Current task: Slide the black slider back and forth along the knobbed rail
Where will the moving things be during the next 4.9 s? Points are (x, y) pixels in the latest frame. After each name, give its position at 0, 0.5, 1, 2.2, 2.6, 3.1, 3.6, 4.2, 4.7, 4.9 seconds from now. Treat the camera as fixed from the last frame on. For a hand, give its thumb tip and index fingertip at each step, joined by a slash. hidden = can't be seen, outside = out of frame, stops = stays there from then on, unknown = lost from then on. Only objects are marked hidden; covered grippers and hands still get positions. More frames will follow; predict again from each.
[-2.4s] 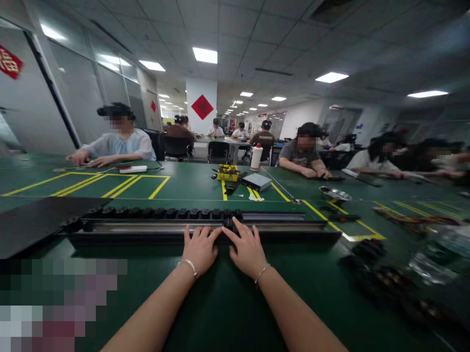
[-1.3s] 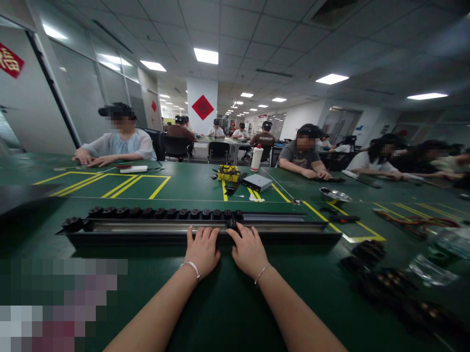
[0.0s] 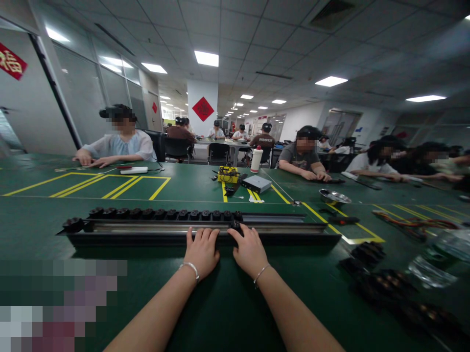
black slider knob: (235, 225) (236, 225) (237, 227) (240, 225) (241, 225) (242, 225) stops
right hand: (237, 247)/(229, 230) (237, 247)/(229, 231) (238, 246)/(231, 231) (241, 243)/(234, 232) (241, 243)/(234, 232) (242, 243)/(237, 232) stops

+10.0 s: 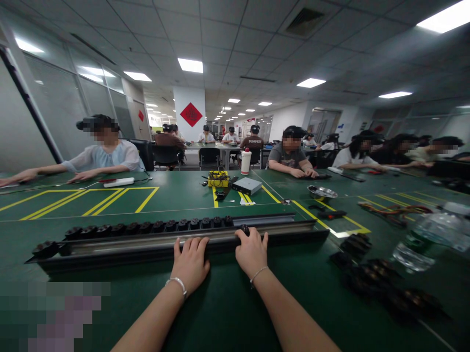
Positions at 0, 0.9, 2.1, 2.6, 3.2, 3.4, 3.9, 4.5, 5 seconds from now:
black slider knob: (244, 230) (247, 230) (250, 230) (250, 230) (250, 229) (251, 229) stops
right hand: (242, 247)/(236, 235) (246, 244)/(239, 235) (246, 244)/(241, 235) (248, 244)/(242, 232) (249, 244)/(243, 231) (249, 243)/(242, 231) (251, 243)/(242, 232) stops

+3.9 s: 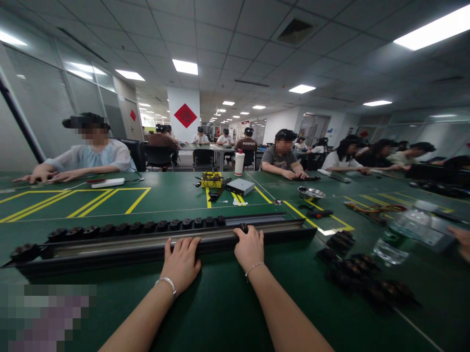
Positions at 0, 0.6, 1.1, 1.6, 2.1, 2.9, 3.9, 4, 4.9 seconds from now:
right hand: (242, 242)/(234, 231) (246, 241)/(237, 231) (246, 241)/(237, 231) (247, 241)/(238, 231) (247, 241)/(238, 231) (248, 240)/(240, 230) (246, 243)/(239, 224) (247, 244)/(240, 225) (250, 242)/(244, 225)

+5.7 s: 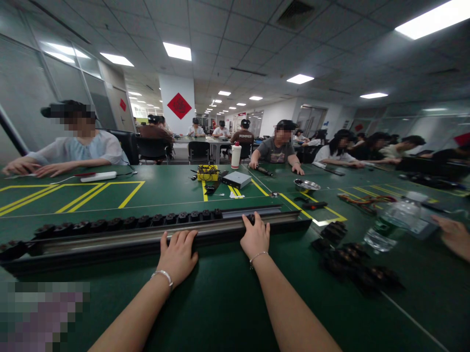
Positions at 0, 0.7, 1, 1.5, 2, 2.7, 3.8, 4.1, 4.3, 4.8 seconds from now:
black slider knob: (250, 219) (251, 220) (251, 220) (252, 220) (254, 219) (257, 219) (261, 219) stops
right hand: (249, 235)/(244, 216) (248, 222)/(255, 210) (249, 221)/(252, 215) (251, 221)/(252, 215) (252, 221)/(254, 215) (255, 221)/(257, 215) (260, 221)/(262, 214) stops

